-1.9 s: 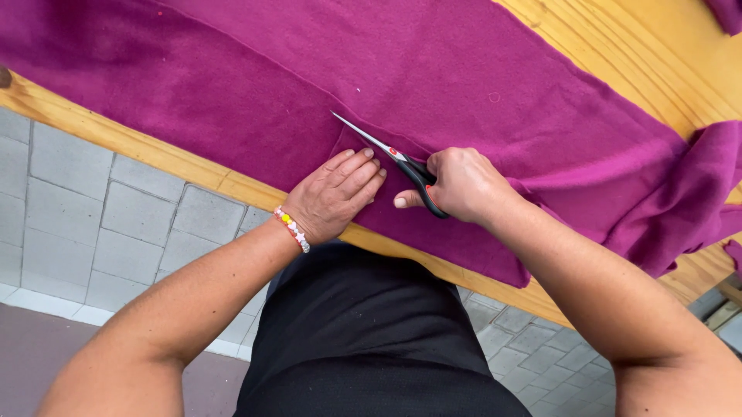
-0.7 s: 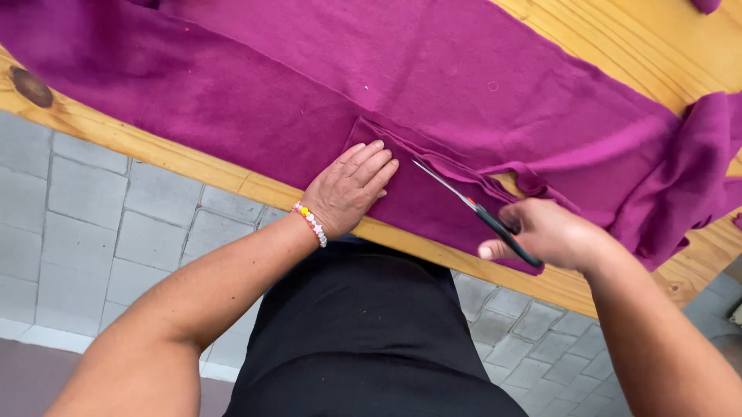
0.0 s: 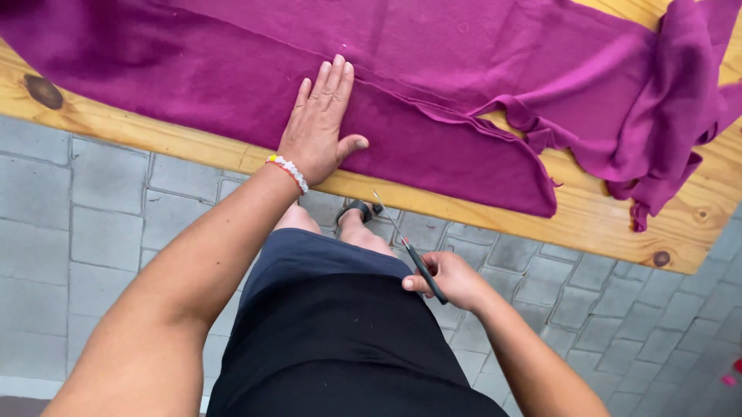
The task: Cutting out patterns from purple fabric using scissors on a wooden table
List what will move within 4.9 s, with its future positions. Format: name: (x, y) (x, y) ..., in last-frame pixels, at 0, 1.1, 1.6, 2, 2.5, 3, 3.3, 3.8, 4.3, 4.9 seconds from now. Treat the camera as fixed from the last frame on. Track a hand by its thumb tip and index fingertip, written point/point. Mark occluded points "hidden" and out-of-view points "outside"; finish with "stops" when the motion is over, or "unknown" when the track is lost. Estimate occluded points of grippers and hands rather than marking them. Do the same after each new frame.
black and red scissors: (407, 244) (337, 192) (335, 193) (335, 179) (335, 168) (339, 162) (340, 158) (342, 148) (343, 136) (345, 117)
left hand: (372, 142)/(351, 69) (298, 184)/(316, 160) (300, 186)/(318, 159) (299, 188)/(317, 158) (299, 184)/(315, 158) stops
right hand: (402, 284)/(424, 283) (314, 210)/(316, 224) (313, 213)/(321, 233) (311, 198)/(314, 221) (313, 188)/(314, 214) (318, 180)/(319, 206) (320, 179)/(320, 208) (322, 168)/(323, 197) (322, 152)/(323, 185) (326, 131)/(322, 167)

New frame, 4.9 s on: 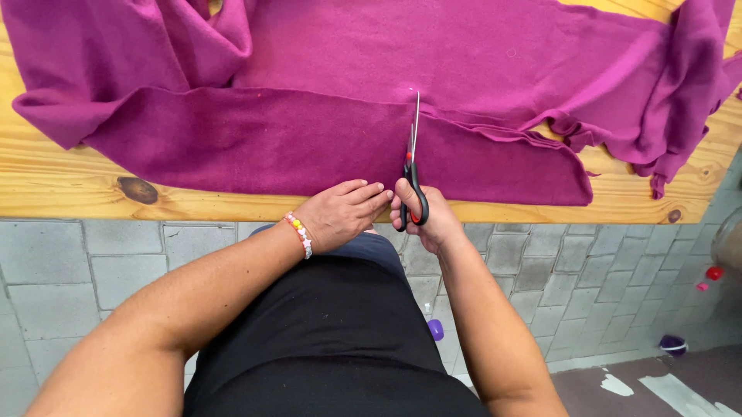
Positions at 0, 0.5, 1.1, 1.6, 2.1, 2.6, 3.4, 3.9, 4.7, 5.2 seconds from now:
black and red scissors: (410, 158) (412, 147) (412, 143) (481, 207) (522, 149) (476, 123) (589, 204) (561, 176) (654, 149) (660, 161)
large purple fabric: (359, 72) (359, 72) (359, 72) (358, 47) (387, 59) stops
folded purple sleeve piece: (499, 163) (499, 163) (499, 163) (499, 163) (484, 173) (493, 170) (482, 178) (488, 175) (465, 177) (451, 170)
left hand: (374, 226)/(389, 205) (374, 225)/(389, 204) (374, 224)/(389, 203) (377, 114)/(376, 79) (402, 151)/(385, 142) (413, 165)/(392, 153) (398, 190)/(394, 174) (399, 190)/(396, 175) (376, 198)/(373, 183) (372, 204)/(367, 187)
right hand: (397, 175)/(392, 205) (399, 165)/(394, 195) (398, 159)/(395, 190) (464, 241)/(501, 245) (530, 192)/(562, 174) (495, 153)/(516, 137) (572, 240)/(584, 243) (560, 207)/(568, 198) (624, 187)/(648, 179) (648, 187)/(673, 174)

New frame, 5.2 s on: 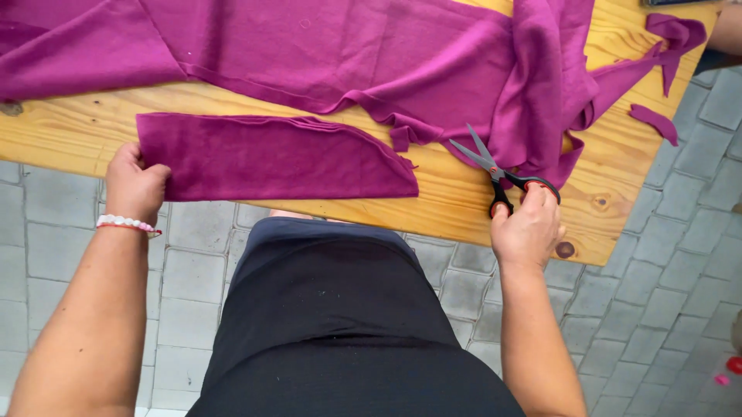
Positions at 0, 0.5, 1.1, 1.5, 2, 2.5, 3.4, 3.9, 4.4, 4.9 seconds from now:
black and red scissors: (496, 173) (498, 163) (498, 163) (498, 163) (488, 149) (496, 164) (566, 155) (479, 146) (482, 117) (488, 105)
large purple fabric: (232, 41) (232, 41) (232, 41) (232, 41) (232, 41) (296, 40) (288, 101) (265, 96) (282, 13) (270, 23)
folded purple sleeve piece: (276, 158) (267, 143) outside outside stops
left hand: (161, 175)/(162, 156) (169, 119)/(158, 134) outside outside (321, 145)/(348, 114) (334, 101)/(343, 87) (147, 141)/(154, 124) (225, 83)/(193, 48) (303, 88)/(296, 38) (120, 55)/(126, 58)
right hand: (502, 207)/(526, 193) (383, 183)/(404, 177) outside outside (455, 191)/(488, 166) (476, 181)/(487, 166) (543, 154)/(554, 155) (458, 152)/(474, 147) (453, 113)/(483, 90) (479, 84)/(488, 83)

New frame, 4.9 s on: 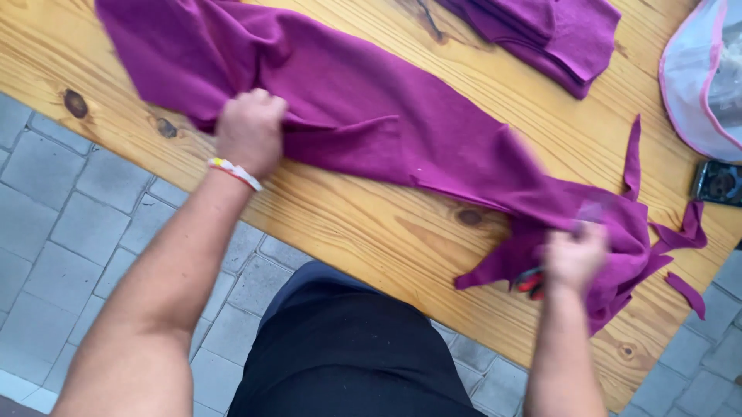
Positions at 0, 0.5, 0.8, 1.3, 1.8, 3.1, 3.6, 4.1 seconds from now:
black and red scissors: (562, 249) (473, 246) (563, 280) (652, 253) hidden (580, 331) (571, 339) (542, 304)
large purple fabric: (383, 116) (435, 140) (447, 146) (413, 163) hidden (388, 180) (379, 169) (363, 156)
left hand: (278, 122)/(281, 125) (394, 190)/(394, 186) (230, 11)/(235, 20) outside unknown
right hand: (551, 223)/(559, 225) (459, 231)/(463, 222) (549, 253)/(557, 251) (643, 238)/(645, 232) unknown

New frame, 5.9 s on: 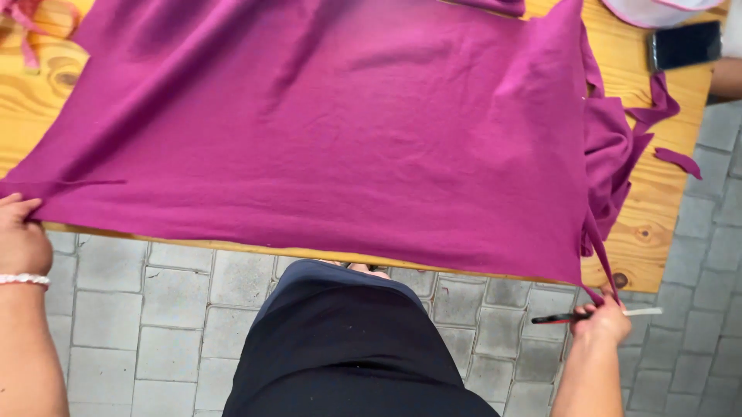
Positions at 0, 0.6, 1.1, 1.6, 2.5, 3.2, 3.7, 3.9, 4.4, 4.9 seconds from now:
black and red scissors: (597, 315) (555, 205) (532, 167) (606, 177) (595, 174) (702, 197) (651, 227) (662, 224) (542, 176) (604, 175)
large purple fabric: (336, 133) (335, 123) (341, 108) (330, 113) (374, 173) (381, 164) (310, 139) (308, 140) (302, 143) (326, 150)
left hand: (29, 212)/(44, 189) (101, 119)/(74, 114) (172, 89)/(173, 82) (376, 160)/(364, 138) (279, 146)/(256, 108) (276, 102)/(279, 97) unknown
right hand: (603, 288)/(612, 290) (540, 196)/(552, 191) (512, 157)/(521, 163) (586, 160)/(637, 156) (595, 175)/(583, 149) (664, 181)/(678, 173) (620, 200)/(627, 195) (625, 199)/(630, 190) (529, 180)/(528, 170) (573, 174)/(592, 150)

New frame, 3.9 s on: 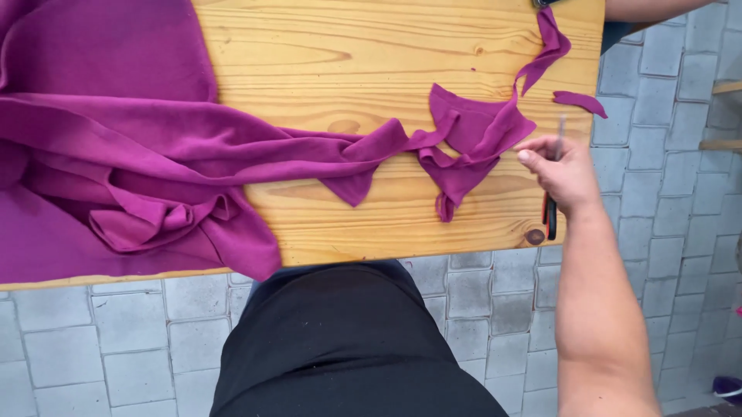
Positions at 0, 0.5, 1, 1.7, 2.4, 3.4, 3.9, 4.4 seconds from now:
black and red scissors: (555, 174) (430, 142) (483, 132) (475, 140) (431, 236) (396, 203) (393, 192) (390, 190)
large purple fabric: (153, 146) (141, 151) (157, 156) (139, 158) (134, 166) (141, 169) stops
right hand: (518, 152)/(522, 142) (417, 148)/(415, 138) (451, 135)/(469, 106) (463, 100)/(447, 105) (415, 286)/(407, 277) (425, 237)/(408, 233) (417, 231)/(411, 217) (407, 230)/(411, 219)

